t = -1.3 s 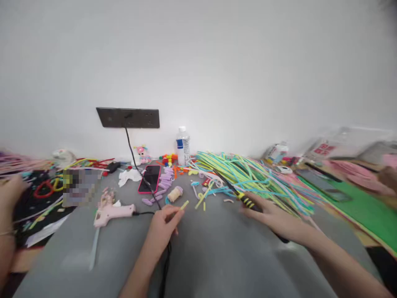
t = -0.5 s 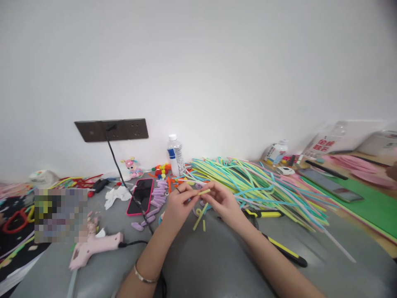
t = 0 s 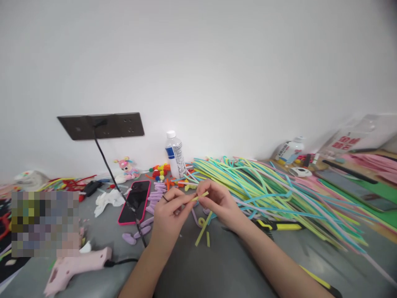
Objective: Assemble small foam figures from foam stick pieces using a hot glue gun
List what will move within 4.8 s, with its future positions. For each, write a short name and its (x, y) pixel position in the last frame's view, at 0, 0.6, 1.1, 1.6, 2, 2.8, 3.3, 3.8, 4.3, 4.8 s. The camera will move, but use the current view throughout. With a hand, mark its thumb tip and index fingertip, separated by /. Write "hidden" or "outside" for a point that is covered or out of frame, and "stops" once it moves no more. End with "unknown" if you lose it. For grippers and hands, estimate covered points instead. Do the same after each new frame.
short yellow fuzzy stick piece: (200, 196) (203, 203) (200, 205) (204, 213) (196, 202) (200, 213) (198, 206) (200, 208) (195, 202) (199, 209)
left hand: (194, 200)/(199, 198) (199, 210)/(196, 212) (196, 207)/(194, 210) (203, 220)/(198, 224) (198, 208)/(194, 207) (201, 212)/(196, 223) (197, 202)/(193, 214) (202, 206)/(195, 221) (196, 203)/(194, 208) (202, 206)/(195, 220)
right hand: (198, 197)/(199, 198) (204, 203)/(203, 204) (201, 205)/(203, 207) (206, 212)/(206, 214) (204, 201)/(206, 202) (204, 215)/(205, 218) (198, 209)/(201, 211) (198, 212)/(201, 215) (198, 207)/(202, 208) (201, 214)/(203, 213)

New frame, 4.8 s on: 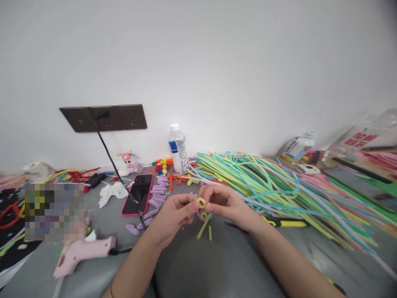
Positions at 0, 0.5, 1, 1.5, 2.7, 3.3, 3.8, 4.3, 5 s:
black and yellow pliers: (277, 226) (277, 226) (277, 226) (277, 226) (277, 226) (277, 226) (277, 226) (276, 242) (311, 258)
left hand: (205, 201)/(198, 214) (198, 193)/(198, 204) (201, 196)/(195, 211) (202, 199)/(191, 209) (204, 199)/(195, 208) (202, 194)/(200, 205) (202, 195)/(199, 202) (206, 200)/(198, 209) (207, 203)/(198, 210)
right hand: (204, 208)/(206, 207) (201, 201)/(206, 202) (200, 204)/(205, 206) (201, 201)/(204, 204) (201, 201)/(203, 206) (205, 192)/(207, 199) (203, 194)/(205, 199) (273, 254)/(279, 250) (301, 272)/(307, 279)

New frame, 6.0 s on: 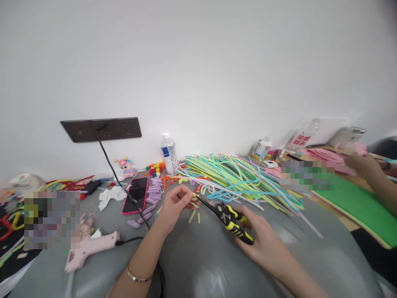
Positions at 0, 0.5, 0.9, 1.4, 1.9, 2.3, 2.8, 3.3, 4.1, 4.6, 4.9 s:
short yellow fuzzy stick piece: (194, 197) (195, 197) (196, 199) (194, 193) (188, 188) (180, 181) (184, 183) (186, 189) stops
black and yellow pliers: (231, 220) (230, 221) (231, 223) (246, 212) (240, 210) (234, 199) stops
left hand: (195, 194)/(192, 199) (195, 193)/(192, 200) (195, 193)/(192, 201) (193, 190)/(191, 196) (188, 185)/(186, 192) (181, 181)/(181, 188) (185, 186)/(182, 184) (185, 191)/(186, 191) (184, 192)/(185, 192) (185, 196)/(181, 198) (188, 188)/(186, 191)
right hand: (239, 234)/(230, 213) (237, 235)/(229, 216) (237, 237)/(228, 216) (248, 224)/(246, 206) (232, 208)/(229, 207) (180, 181)/(184, 185) (185, 182)/(187, 187) (185, 188)/(187, 194) (186, 186)/(189, 193) (184, 191)/(186, 197) (186, 185)/(189, 191)

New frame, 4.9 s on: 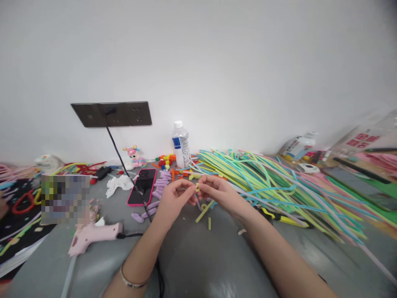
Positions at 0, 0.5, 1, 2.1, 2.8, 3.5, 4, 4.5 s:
short yellow fuzzy stick piece: (197, 189) (197, 191) (199, 192) (200, 190) (199, 188) (205, 181) (204, 183) (204, 193)
left hand: (199, 187)/(196, 189) (199, 191)/(196, 195) (203, 188)/(198, 195) (203, 187)/(197, 197) (201, 185)/(197, 194) (194, 195)/(198, 191) (189, 192)/(194, 190) (185, 201)/(194, 198)
right hand: (197, 183)/(200, 190) (199, 192)/(199, 192) (200, 191)/(200, 193) (196, 191)/(199, 192) (197, 191)/(193, 186) (203, 181)/(204, 180) (205, 184)/(203, 183) (205, 191)/(204, 194)

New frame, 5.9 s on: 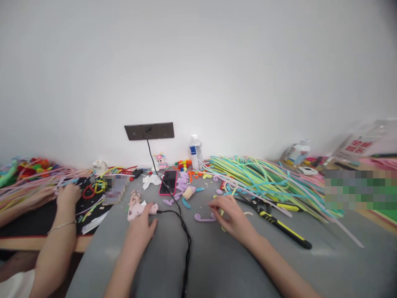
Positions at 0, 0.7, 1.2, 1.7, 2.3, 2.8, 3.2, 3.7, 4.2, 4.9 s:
pink hot glue gun: (139, 209) (131, 209) (160, 195) (214, 206) (257, 214) (320, 210) (327, 215) (261, 210) (226, 199) (222, 197)
left hand: (152, 219)/(153, 206) (151, 225)/(147, 210) (166, 226)/(176, 204) (199, 246)/(225, 221) (219, 243)/(227, 217) (213, 261)/(214, 267) (206, 241)/(214, 255) (194, 247)/(199, 219) (200, 240)/(202, 219) (203, 240)/(202, 219)
right hand: (214, 208)/(207, 208) (154, 200)/(152, 212) (244, 198)/(236, 197) (226, 220)/(217, 245) (244, 232)/(235, 245) (335, 224)/(290, 216) (319, 215)/(304, 221) (241, 213)/(246, 218) (219, 210)/(222, 213) (216, 209)/(219, 211)

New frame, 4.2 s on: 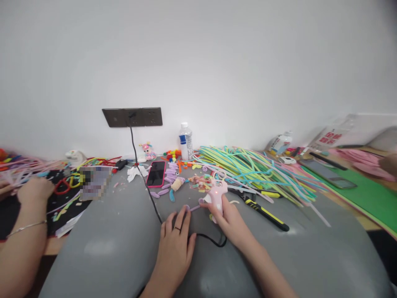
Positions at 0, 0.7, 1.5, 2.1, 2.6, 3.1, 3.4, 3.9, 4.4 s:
pink hot glue gun: (215, 191) (211, 189) (209, 189) (210, 189) (240, 195) (219, 208) (213, 206) (210, 205) (209, 203)
right hand: (207, 202)/(210, 204) (205, 200)/(207, 202) (202, 199)/(205, 195) (204, 202)/(204, 196) (228, 202)/(228, 207) (217, 211)/(212, 223) (209, 209)/(211, 223) (206, 208)/(209, 223) (205, 208)/(211, 223)

